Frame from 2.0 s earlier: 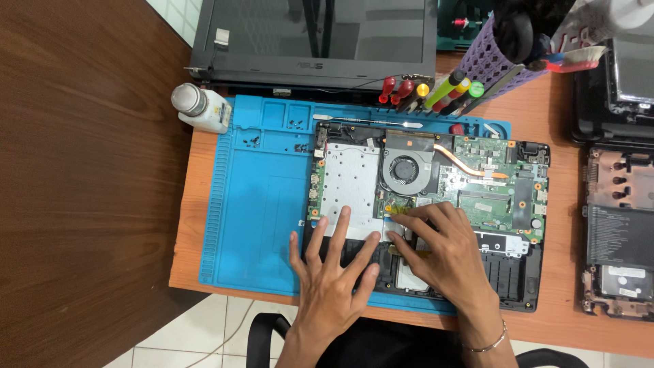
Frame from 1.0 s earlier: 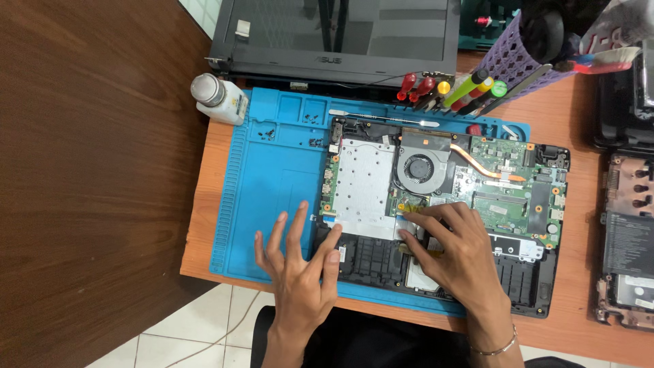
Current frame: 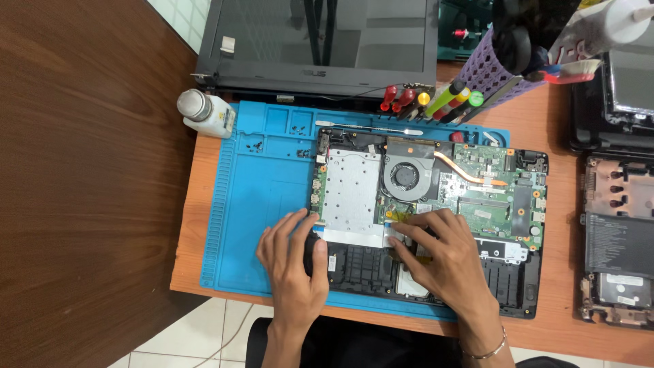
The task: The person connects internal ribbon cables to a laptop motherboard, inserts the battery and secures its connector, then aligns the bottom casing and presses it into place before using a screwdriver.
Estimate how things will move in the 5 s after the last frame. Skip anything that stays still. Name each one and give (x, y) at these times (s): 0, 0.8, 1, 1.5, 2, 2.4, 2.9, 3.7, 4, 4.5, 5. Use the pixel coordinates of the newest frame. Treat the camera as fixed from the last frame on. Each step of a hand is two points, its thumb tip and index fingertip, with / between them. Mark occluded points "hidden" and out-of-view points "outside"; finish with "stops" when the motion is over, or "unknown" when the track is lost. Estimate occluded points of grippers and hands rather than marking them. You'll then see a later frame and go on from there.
flat black laptop battery: (624, 245) (624, 245) (624, 245) (624, 245) (624, 245) (624, 245) (624, 245) (624, 245) (624, 245) (614, 268) (607, 264)
left hand: (320, 242)/(314, 219) (324, 219)/(309, 194) (324, 211)/(310, 186) (315, 209)/(313, 186) (306, 208)/(308, 181) (311, 208)/(312, 184) (317, 209)/(315, 185) (417, 215)/(411, 210) (491, 240)/(481, 245) (612, 280)/(605, 252) (603, 287)/(591, 253)
right hand: (395, 244)/(397, 228) (486, 229)/(524, 200) (524, 222)/(567, 195) (538, 245)/(564, 205) (548, 252)/(566, 207) (548, 252)/(564, 203) (539, 245)/(561, 206) (574, 264)/(580, 255) (625, 293)/(633, 284) outside outside

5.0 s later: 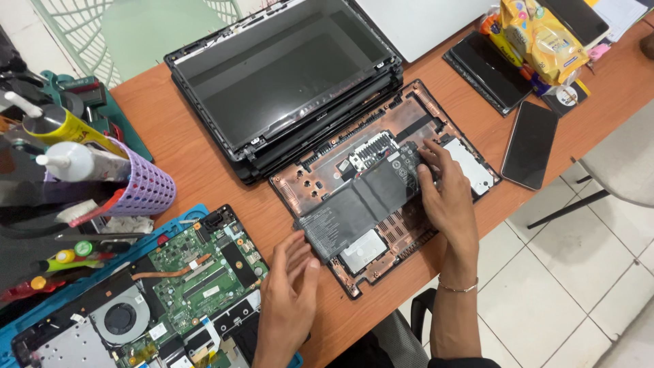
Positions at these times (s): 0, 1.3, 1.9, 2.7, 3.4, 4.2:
flat black laptop battery: (363, 202) (248, 277) (197, 349) (205, 365) (205, 363) (211, 365)
left hand: (312, 261)/(301, 234) (134, 356)/(109, 325) outside outside outside outside
right hand: (422, 166)/(426, 141) (330, 256)/(328, 214) (281, 328)/(262, 279) (279, 329)/(258, 290) (278, 326)/(262, 291) (273, 327)/(260, 290)

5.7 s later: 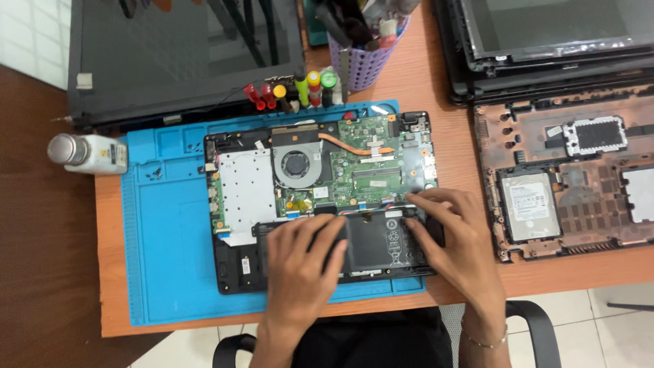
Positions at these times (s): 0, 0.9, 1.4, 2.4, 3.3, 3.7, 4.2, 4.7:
left hand: (344, 243)/(339, 218) (380, 220)/(382, 198) (380, 223)/(381, 201) (383, 222)/(382, 197) (386, 221)/(383, 196) (384, 222)/(382, 199) stops
right hand: (410, 224)/(411, 195) (402, 214)/(398, 196) stops

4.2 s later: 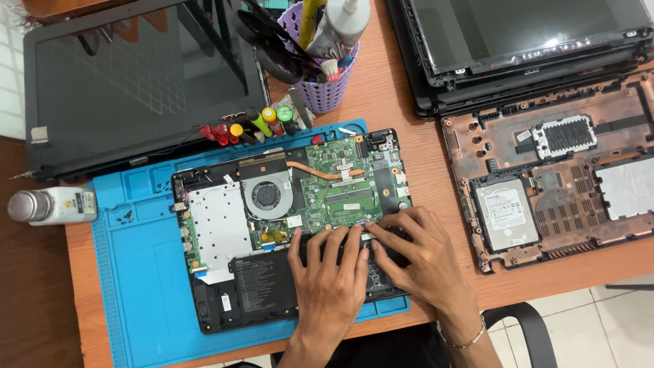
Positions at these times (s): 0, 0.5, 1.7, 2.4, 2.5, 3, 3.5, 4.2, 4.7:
left hand: (365, 253)/(357, 228) (365, 256)/(357, 229) (368, 264)/(362, 233) (351, 289)/(342, 256) (351, 290)/(341, 256) (342, 301)/(323, 256) (291, 303)/(259, 267) (305, 295)/(289, 260) (342, 272)/(336, 246)
right hand: (374, 244)/(369, 225) (376, 244)/(372, 227) (388, 239)/(392, 224) (399, 253)/(404, 229) (396, 259)/(403, 230) (390, 272)/(386, 249) (404, 258)/(400, 239) (363, 237)/(363, 227) (367, 237)/(363, 224)

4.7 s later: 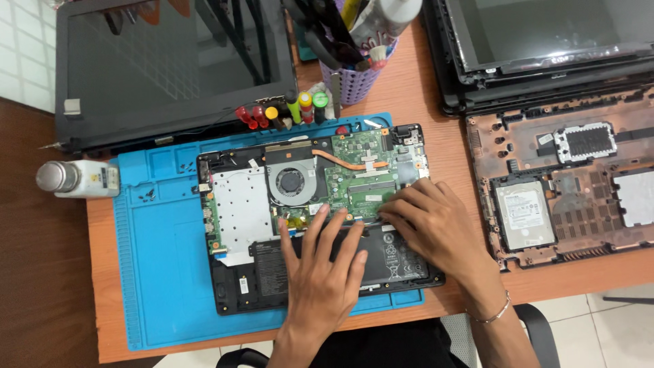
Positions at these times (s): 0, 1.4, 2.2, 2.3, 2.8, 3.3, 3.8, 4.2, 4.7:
left hand: (364, 255)/(359, 229) (392, 252)/(378, 222) stops
right hand: (389, 222)/(387, 209) (396, 223)/(395, 209) (401, 220)/(395, 210) (403, 222)/(394, 212) (398, 222)/(396, 213) (394, 220)/(394, 211) (392, 220)/(395, 211) (401, 220)/(395, 210) (392, 219)/(390, 208)

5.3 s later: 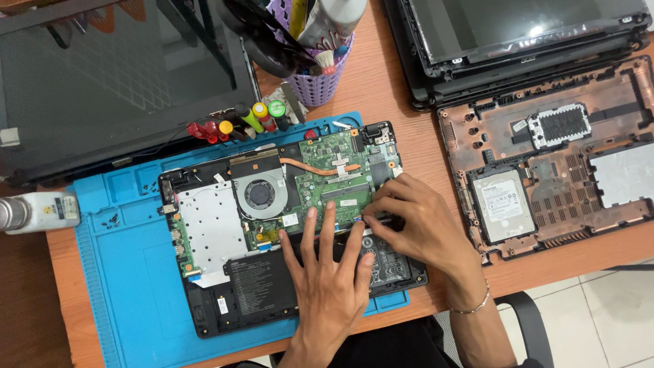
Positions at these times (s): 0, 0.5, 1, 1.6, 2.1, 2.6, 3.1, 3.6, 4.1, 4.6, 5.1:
silver foil shield plate: (625, 176) (625, 176) (625, 176) (625, 176) (625, 176) (625, 176) (642, 181) (626, 174) (640, 180) (609, 180) (603, 191)
small black and silver RAM shield: (559, 125) (559, 125) (559, 125) (559, 125) (559, 125) (559, 125) (559, 125) (559, 125) (576, 130) (596, 146) (596, 173)
left hand: (370, 255)/(359, 225) (366, 258)/(357, 224) (370, 254)/(364, 226) (371, 258)/(363, 221) (360, 248)/(356, 224) (421, 217)/(412, 224) (502, 212)/(499, 182) (510, 197)/(495, 159) (574, 154)/(574, 110) (598, 142)/(586, 137) (607, 160)/(589, 145)
right hand: (369, 223)/(369, 214) (391, 215)/(379, 205) (390, 220)/(379, 208) (381, 223)/(376, 212) (395, 212)/(403, 208) (494, 210)/(497, 206) (616, 192)/(641, 175) (609, 190)/outside (621, 201)/outside (594, 209)/outside (592, 209)/outside

